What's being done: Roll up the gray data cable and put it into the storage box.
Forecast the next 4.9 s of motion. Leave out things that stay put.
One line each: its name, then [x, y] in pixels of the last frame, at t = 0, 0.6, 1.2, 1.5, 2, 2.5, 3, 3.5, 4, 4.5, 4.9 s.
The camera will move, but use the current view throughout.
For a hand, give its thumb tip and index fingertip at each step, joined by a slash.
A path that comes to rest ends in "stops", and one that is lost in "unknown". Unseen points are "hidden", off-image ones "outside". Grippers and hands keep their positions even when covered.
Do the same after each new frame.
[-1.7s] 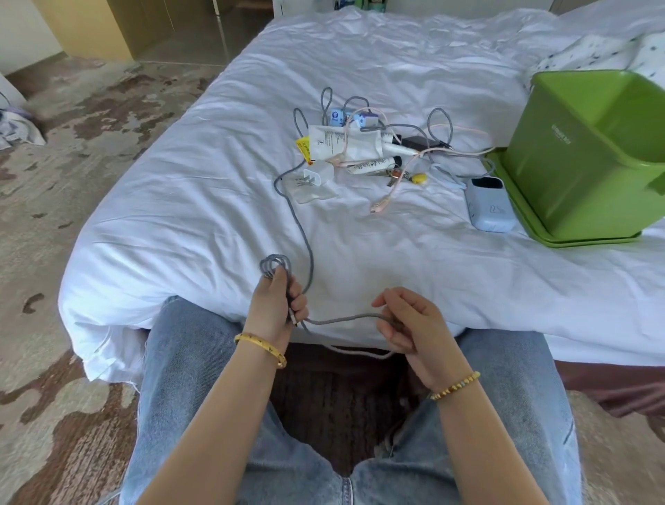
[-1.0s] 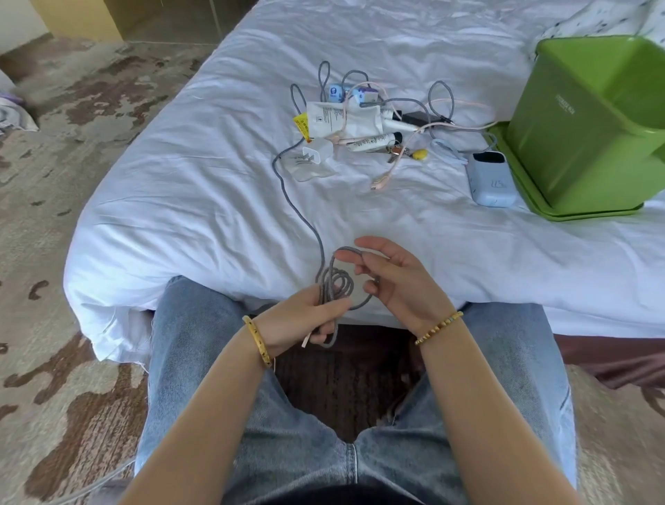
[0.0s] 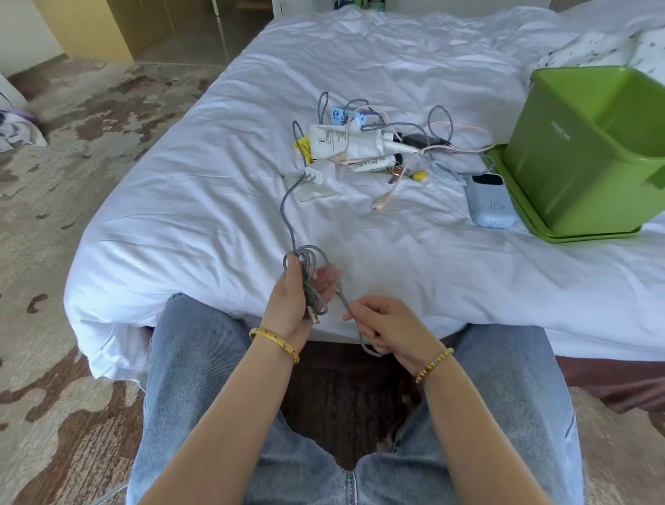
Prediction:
gray data cable: [310, 276] [297, 211] [344, 219] [347, 229] [300, 273] [314, 270] [290, 266] [337, 272] [348, 293] [350, 298] [314, 266]
left hand: [293, 253]/[316, 257] [294, 196]/[307, 206] [369, 206]/[368, 227] [360, 219]/[362, 240] [291, 248]/[315, 261] [312, 252]/[336, 259] [291, 251]/[303, 253] [364, 276]/[364, 288] [356, 288]/[365, 311] [360, 286]/[357, 315] [311, 246]/[330, 259]
right hand: [349, 303]/[345, 321] [363, 250]/[369, 263] [365, 187]/[352, 194] [364, 200]/[354, 205] [348, 304]/[336, 312] [334, 308]/[328, 327] [349, 318]/[349, 334] [384, 263]/[364, 284] [358, 281]/[353, 277] [365, 271]/[363, 276] [368, 275]/[362, 288]

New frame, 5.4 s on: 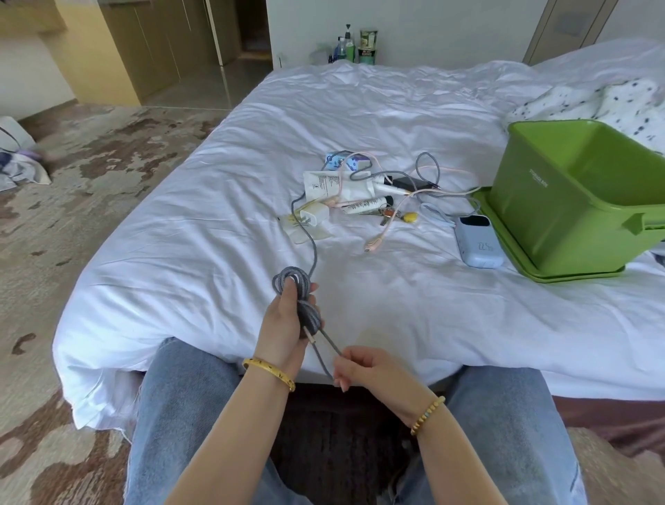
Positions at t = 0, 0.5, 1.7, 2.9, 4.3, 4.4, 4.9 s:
gray data cable: [301, 297] [294, 294] [313, 306] [282, 291] [337, 332] [338, 327] [303, 274]
left hand: [290, 275]/[318, 286] [280, 272]/[306, 291] [312, 287]/[327, 311] [266, 269]/[299, 278] [348, 321]/[353, 336] [348, 311]/[351, 331] [297, 256]/[319, 267]
right hand: [330, 354]/[337, 382] [342, 330]/[350, 363] [344, 323]/[342, 332] [331, 347]/[316, 355] [343, 305]/[334, 301] [345, 299]/[337, 297] [350, 284]/[341, 301]

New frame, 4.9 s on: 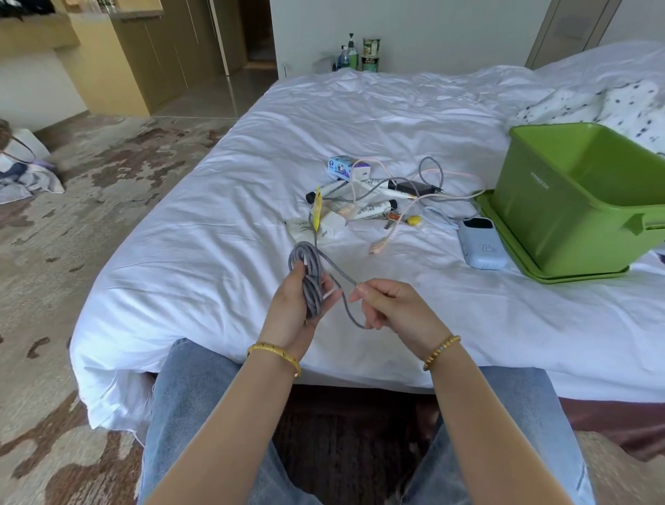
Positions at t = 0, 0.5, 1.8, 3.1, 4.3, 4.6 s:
gray data cable: [310, 276] [295, 273] [308, 285] [307, 273] [354, 319] [344, 311]
left hand: [304, 258]/[325, 268] [282, 258]/[303, 261] [304, 270]/[324, 289] [292, 250]/[324, 257] [368, 328]/[374, 324] [349, 295]/[343, 322]
right hand: [355, 285]/[347, 302] [350, 322]/[359, 337] [359, 296]/[364, 306] [334, 317]/[336, 338] [357, 293]/[374, 296] [371, 295]/[358, 282]

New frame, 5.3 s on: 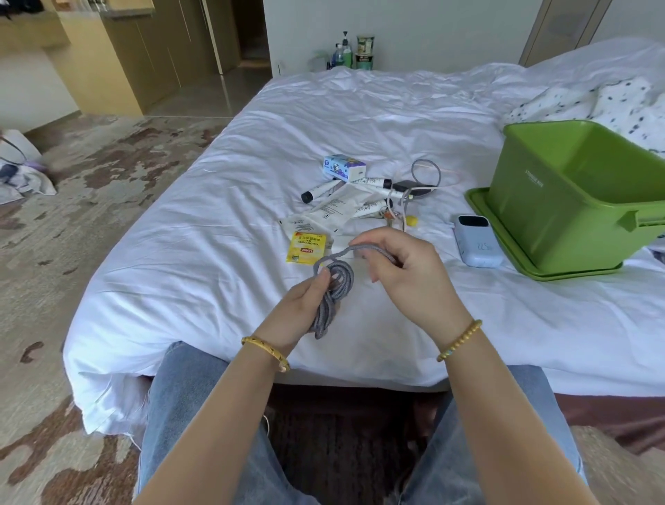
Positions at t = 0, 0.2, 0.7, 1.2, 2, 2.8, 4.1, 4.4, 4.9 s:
gray data cable: [331, 294] [325, 290] [311, 273] [288, 271] [341, 304] [316, 283] [349, 311] [342, 301] [323, 281]
left hand: [331, 265]/[346, 299] [315, 266]/[350, 282] [292, 249]/[330, 247] [270, 250]/[289, 256] [355, 312]/[341, 320] [301, 262]/[323, 264] [360, 302]/[362, 310] [337, 279]/[353, 292] [310, 257]/[330, 268]
right hand: [361, 246]/[349, 247] [379, 258]/[373, 270] [352, 318]/[350, 337] [398, 275]/[402, 279] [361, 265]/[361, 267] [358, 291]/[349, 305] [357, 273]/[356, 269] [379, 277]/[378, 277] [388, 269]/[384, 249]

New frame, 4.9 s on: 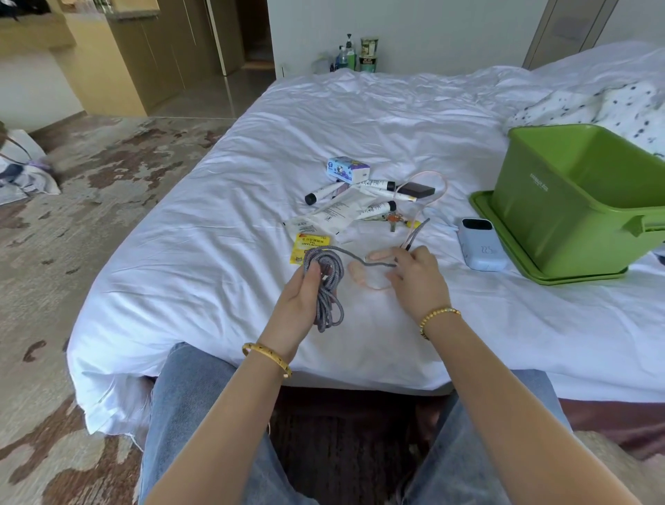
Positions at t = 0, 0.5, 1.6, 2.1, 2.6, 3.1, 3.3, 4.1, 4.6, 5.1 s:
gray data cable: [327, 283] [313, 267] [294, 246] [268, 268] [283, 272] [283, 277] [296, 284] [294, 281] [262, 285] [281, 270]
left hand: [315, 260]/[335, 271] [299, 244]/[326, 246] [274, 229]/[300, 232] [246, 256]/[247, 254] [264, 259]/[280, 256] [261, 264]/[271, 263] [277, 268]/[289, 270] [275, 262]/[291, 266] [241, 270]/[259, 265] [263, 246]/[274, 249]
right hand: [392, 272]/[388, 252] [394, 263]/[394, 261] [399, 267]/[378, 255] [409, 248]/[395, 258] [404, 288]/[390, 272] [401, 246]/[392, 252] [384, 235]/[366, 241] [342, 297]/[335, 274] [331, 319]/[328, 336] [335, 313]/[331, 325]

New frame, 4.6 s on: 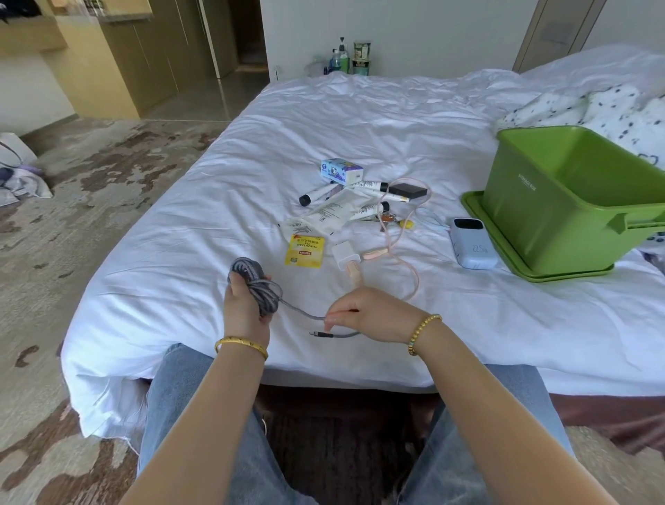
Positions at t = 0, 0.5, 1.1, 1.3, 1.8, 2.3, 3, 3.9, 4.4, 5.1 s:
gray data cable: [257, 285] [275, 270] [346, 320] [340, 312] [335, 322] [306, 297] [332, 295] [365, 325] [315, 281] [328, 281]
left hand: [235, 270]/[254, 266] [257, 246]/[268, 250] [359, 323]/[364, 310] [344, 292]/[352, 305] [339, 296]/[350, 314] [303, 269]/[300, 284] [342, 294]/[342, 285] [375, 337]/[371, 328] [313, 269]/[323, 274] [322, 279]/[332, 285]
right hand: [325, 317]/[323, 334] [329, 311]/[325, 323] [340, 283]/[349, 283] [355, 261]/[359, 266] [364, 266]/[352, 261] [334, 302]/[339, 314] [342, 268]/[338, 283] [339, 285]/[346, 289] [340, 288]/[335, 303] [336, 282]/[328, 288]

